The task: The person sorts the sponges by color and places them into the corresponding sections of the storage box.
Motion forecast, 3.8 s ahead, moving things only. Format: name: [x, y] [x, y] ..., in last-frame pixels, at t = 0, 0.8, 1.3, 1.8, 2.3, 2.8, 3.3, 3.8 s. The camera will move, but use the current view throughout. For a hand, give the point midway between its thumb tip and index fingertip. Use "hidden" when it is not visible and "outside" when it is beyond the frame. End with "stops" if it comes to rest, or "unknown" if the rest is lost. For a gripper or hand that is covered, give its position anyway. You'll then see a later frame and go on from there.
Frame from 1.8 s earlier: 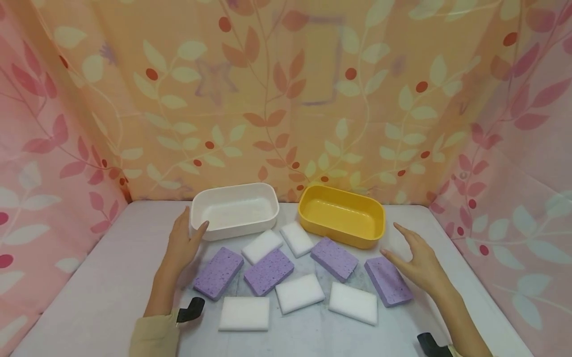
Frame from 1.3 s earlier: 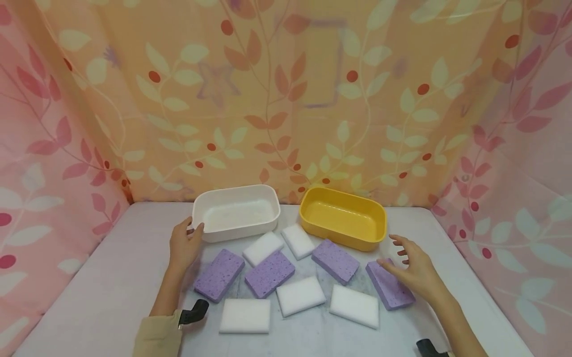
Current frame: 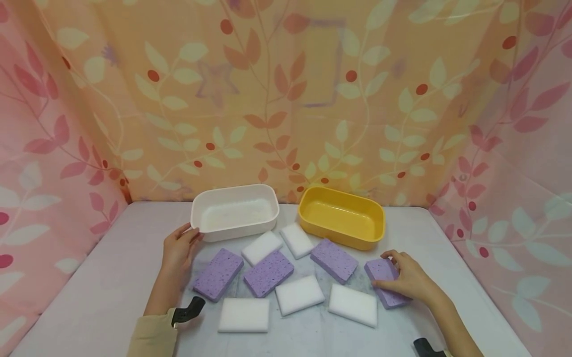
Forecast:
purple sponge: [388, 283] [389, 278] [390, 274] [376, 262] [361, 248] [348, 236] [335, 230] [324, 224]
right hand: [378, 273] [380, 267] [382, 263] [369, 251] [354, 237] [341, 227] [328, 221] [316, 215]

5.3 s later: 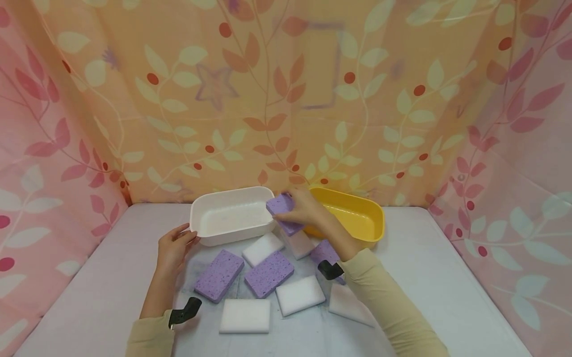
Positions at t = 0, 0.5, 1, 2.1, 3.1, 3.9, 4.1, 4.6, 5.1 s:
purple sponge: [285, 214] [275, 211] [268, 210] [256, 204] [255, 206] [257, 213] stops
right hand: [276, 207] [266, 203] [261, 201] [250, 195] [250, 193] [254, 197] [256, 199] [262, 203] [267, 210]

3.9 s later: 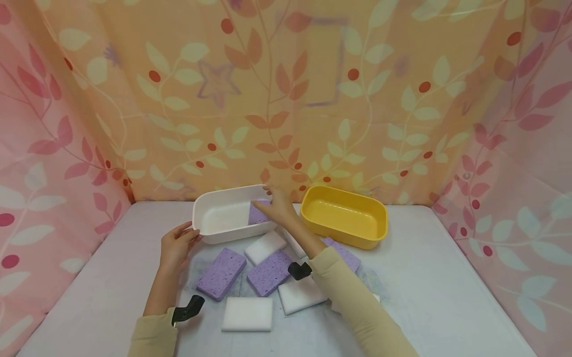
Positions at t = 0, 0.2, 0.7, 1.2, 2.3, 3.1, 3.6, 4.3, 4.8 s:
right hand: [256, 195] [258, 197] [264, 202] [269, 209] [295, 221] [315, 228] [325, 233] [331, 239] [331, 244]

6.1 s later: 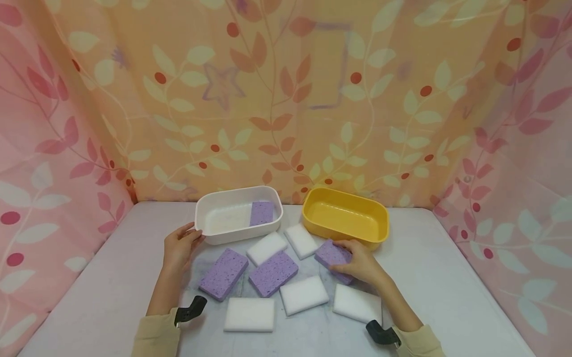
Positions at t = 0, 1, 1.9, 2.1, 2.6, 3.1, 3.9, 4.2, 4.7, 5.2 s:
purple sponge: [337, 261] [337, 260] [338, 256] [338, 254] [335, 252] [331, 244] [322, 233] [318, 231] [310, 226] [302, 222]
right hand: [331, 257] [331, 254] [333, 249] [333, 249] [332, 246] [328, 239] [319, 228] [315, 226] [307, 220] [298, 216]

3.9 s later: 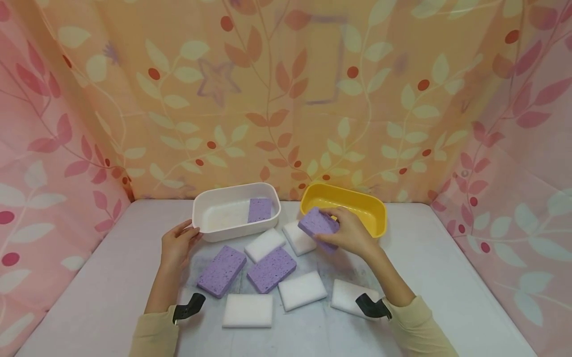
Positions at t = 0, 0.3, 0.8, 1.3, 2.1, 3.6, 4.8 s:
purple sponge: [320, 230] [316, 228] [307, 222] [299, 218] [285, 213] [247, 208] [229, 207]
right hand: [317, 225] [313, 222] [304, 217] [296, 213] [281, 207] [242, 200] [222, 201]

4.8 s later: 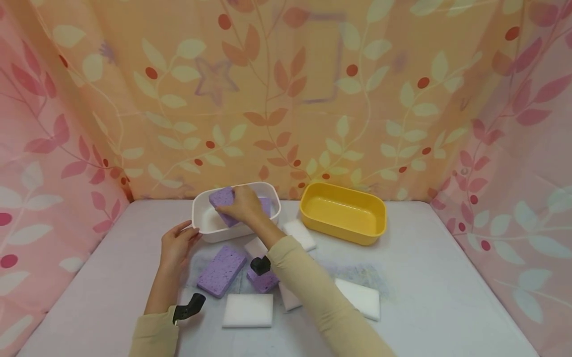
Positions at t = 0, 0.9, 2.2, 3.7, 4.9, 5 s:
purple sponge: [228, 206] [223, 214] stops
right hand: [222, 201] [219, 198] [227, 207] [249, 226] [267, 249] [268, 251]

